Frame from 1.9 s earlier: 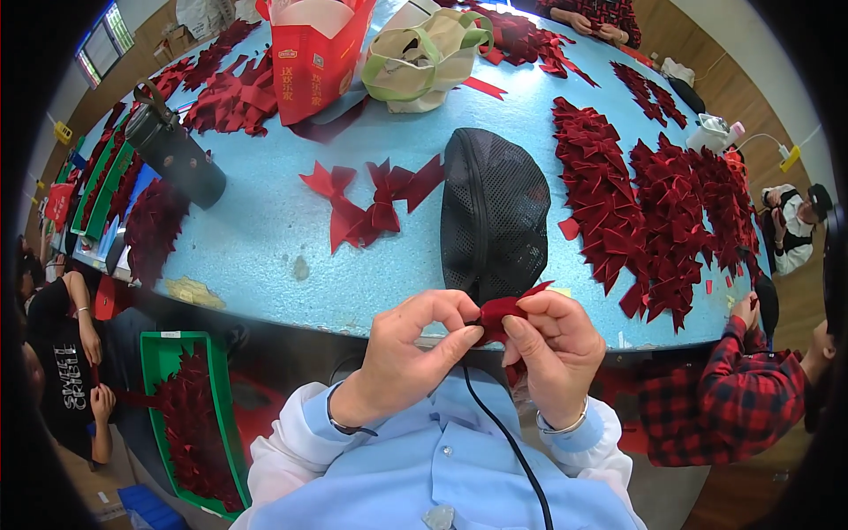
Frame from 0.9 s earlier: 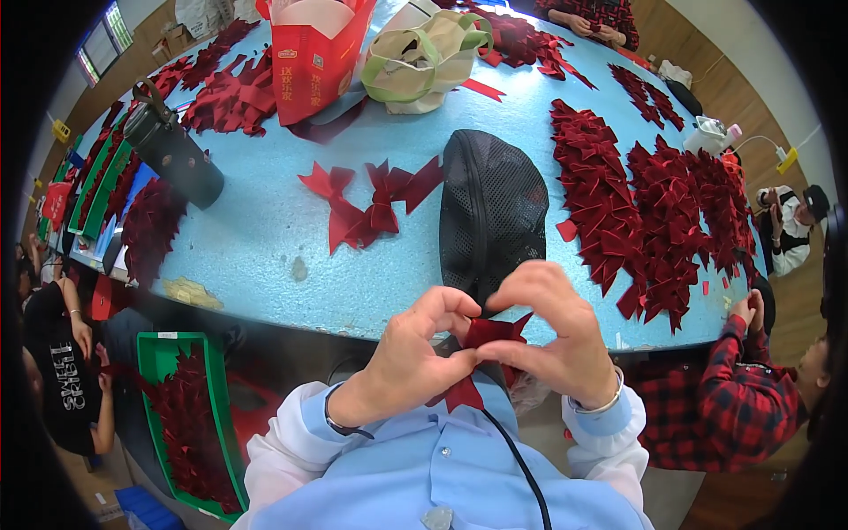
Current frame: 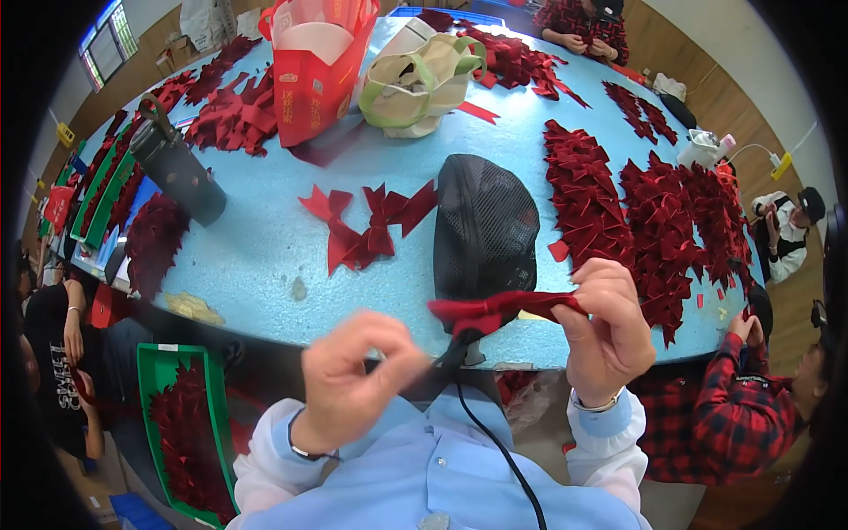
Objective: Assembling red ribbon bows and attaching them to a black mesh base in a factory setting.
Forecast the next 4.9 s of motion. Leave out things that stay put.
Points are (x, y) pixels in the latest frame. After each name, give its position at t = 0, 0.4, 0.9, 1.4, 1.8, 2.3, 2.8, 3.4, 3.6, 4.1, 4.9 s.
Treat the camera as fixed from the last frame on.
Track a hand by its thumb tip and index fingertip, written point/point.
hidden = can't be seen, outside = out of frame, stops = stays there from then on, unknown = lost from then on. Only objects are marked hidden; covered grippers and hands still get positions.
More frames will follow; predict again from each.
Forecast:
dark red velvet ribbon: (493, 310) (431, 355) (401, 336) (389, 322) (388, 314) (399, 328) (395, 322) (404, 335) (421, 340) (422, 343) (432, 356)
left hand: (412, 351)/(406, 330) (417, 332)/(439, 327) (386, 319)/(403, 309) (387, 332)/(387, 314) (391, 329)/(388, 309) (409, 348)/(403, 324) (399, 329)/(396, 311) (408, 348)/(407, 327) (422, 364)/(426, 337) (413, 350)/(426, 336) (438, 367)/(446, 354)
right hand: (547, 309)/(568, 303) (450, 420)/(449, 419) (428, 365)/(435, 332) (418, 345)/(408, 334) (409, 354)/(401, 347) (433, 344)/(433, 326) (478, 310)/(487, 283) (447, 333)/(449, 322) (433, 327)/(426, 326) (449, 312)/(453, 304) (428, 334)/(433, 327)

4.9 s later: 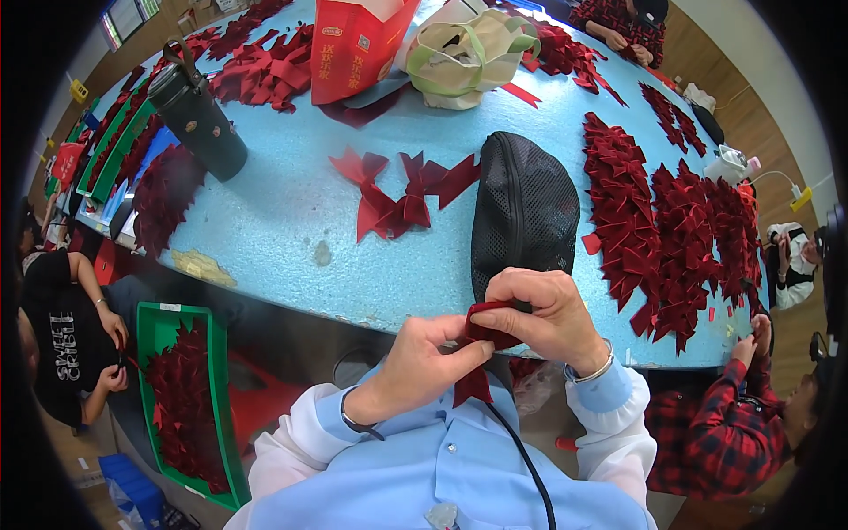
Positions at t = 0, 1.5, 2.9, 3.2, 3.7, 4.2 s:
dark red velvet ribbon: (485, 338) (357, 297) (378, 306) (382, 307) (375, 298) (374, 297)
left hand: (489, 350)/(497, 336) (347, 299)/(360, 278) (368, 299)/(366, 271) (361, 298)/(358, 273) (351, 292)/(349, 272) (379, 303)/(370, 285)
right hand: (485, 314)/(490, 307) (476, 314)/(474, 318) (451, 295)/(447, 294) (436, 315)/(438, 308) (412, 325)/(406, 312) (418, 326)/(417, 319)

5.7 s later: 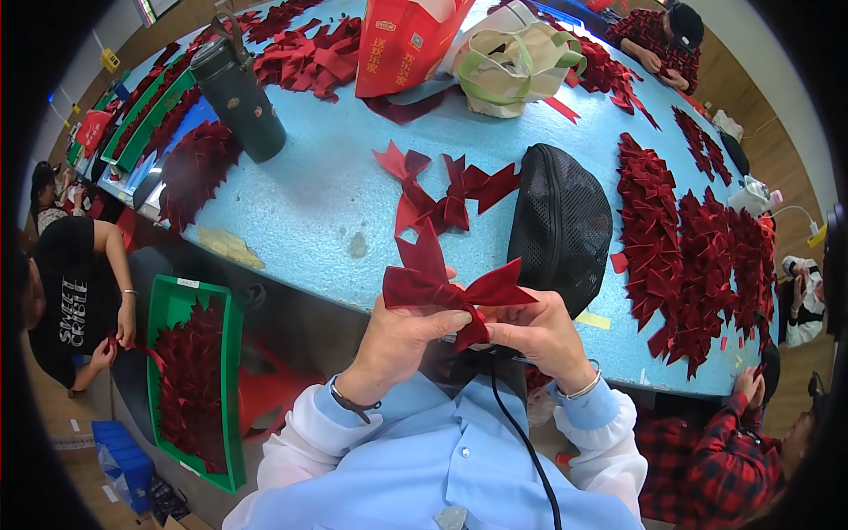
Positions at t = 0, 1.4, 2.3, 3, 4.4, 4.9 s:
dark red velvet ribbon: (453, 294) (465, 298) (465, 323) (456, 318) (447, 320) (454, 325)
left hand: (462, 313)/(449, 271) (472, 319)/(463, 268) (449, 311)/(460, 298) (427, 295)/(450, 291) (434, 304)/(450, 306) (455, 347)/(464, 322)
right hand: (485, 327)/(479, 309) (494, 322)/(492, 298) (507, 339)/(508, 327) (501, 346)/(506, 337) (472, 347)/(478, 336) (477, 339)/(475, 314)

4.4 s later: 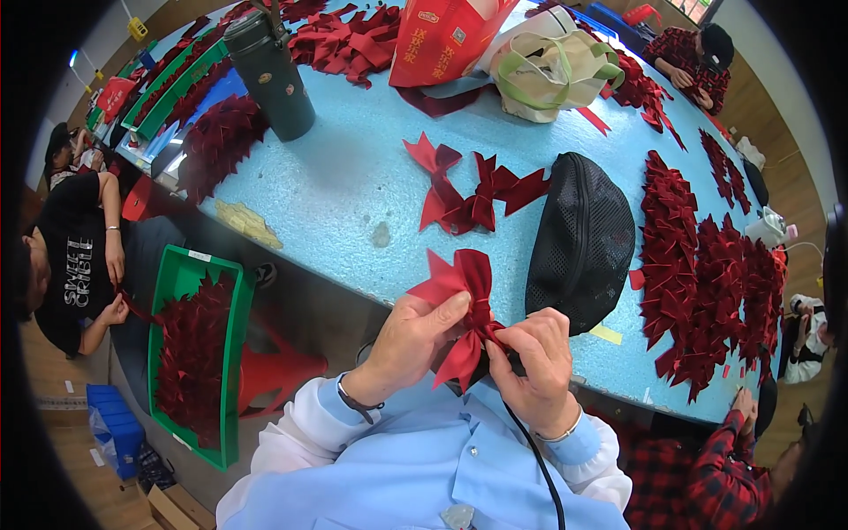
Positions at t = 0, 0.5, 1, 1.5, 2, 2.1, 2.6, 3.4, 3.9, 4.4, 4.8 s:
dark red velvet ribbon: (474, 315) (481, 321) (485, 331) (511, 333) (535, 336) (528, 338) (530, 343) (505, 331) (525, 341) (677, 389) (703, 394)
left hand: (463, 298)/(478, 302) (480, 343)/(490, 319) (485, 352)/(490, 334) (502, 337)/(516, 320) (520, 341)/(528, 318) (510, 343)/(517, 320) (507, 349)/(508, 330) (484, 347)/(465, 335) (493, 359)/(482, 331) (579, 476)/(575, 466) (676, 371)/(661, 388)
right hand: (495, 344)/(504, 334) (502, 337)/(505, 312) (497, 339)/(497, 318) (520, 339)/(523, 321) (540, 345)/(554, 330) (537, 345)/(551, 332) (543, 343)/(547, 323) (514, 324)/(517, 297) (544, 336)/(551, 311) (707, 331)/(708, 318) (756, 385)/(747, 376)

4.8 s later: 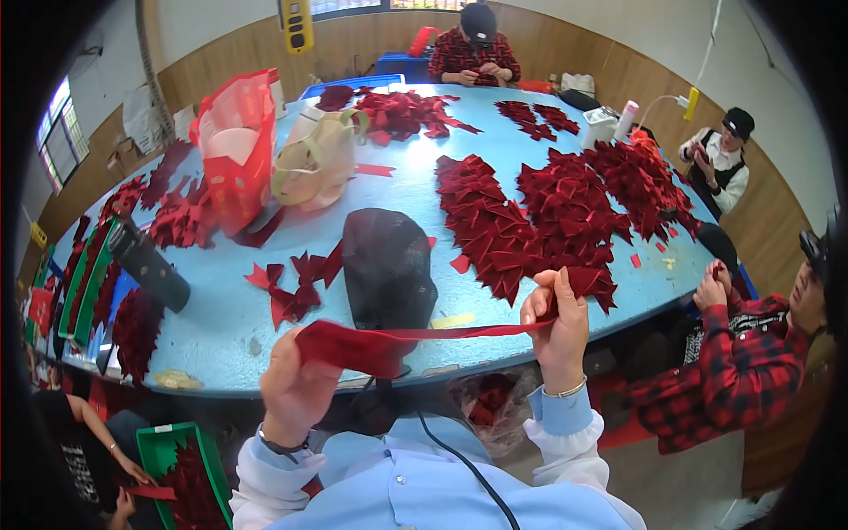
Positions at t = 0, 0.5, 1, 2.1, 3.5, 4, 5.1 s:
dark red velvet ribbon: (417, 337) (567, 347) (480, 340) (433, 335) (402, 350) (400, 320) (395, 315)
left hand: (300, 343)/(319, 358) (429, 387)/(432, 348) (479, 317)/(487, 316) (434, 297)/(423, 281) (399, 325)/(410, 333) (395, 296)/(406, 294) (388, 294)/(393, 285)
right hand: (563, 270)/(538, 275) (589, 268)/(563, 294) (467, 361)/(460, 376) (444, 363)/(442, 333) (409, 317)/(405, 305) (410, 320)/(404, 304) (404, 322)/(399, 314)

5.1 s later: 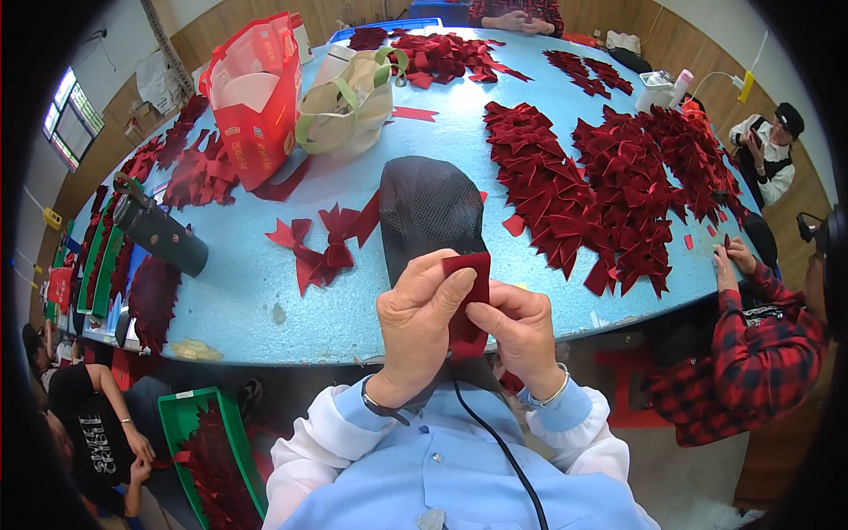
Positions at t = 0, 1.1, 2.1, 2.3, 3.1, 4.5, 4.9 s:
dark red velvet ribbon: (468, 302) (448, 316) (430, 322) (440, 331) (440, 335) (428, 329) (430, 327)
left hand: (464, 277)/(468, 264) (438, 287)/(449, 280) (409, 291)/(428, 289) (419, 306)/(436, 305) (428, 330)/(434, 313) (415, 327)/(414, 310) (416, 326)/(416, 308)
right hand: (477, 310)/(471, 298) (454, 325)/(461, 330) (453, 334)/(453, 322) (458, 332)/(458, 315) (458, 335)/(455, 319) (446, 330)/(437, 319) (442, 326)/(436, 322)

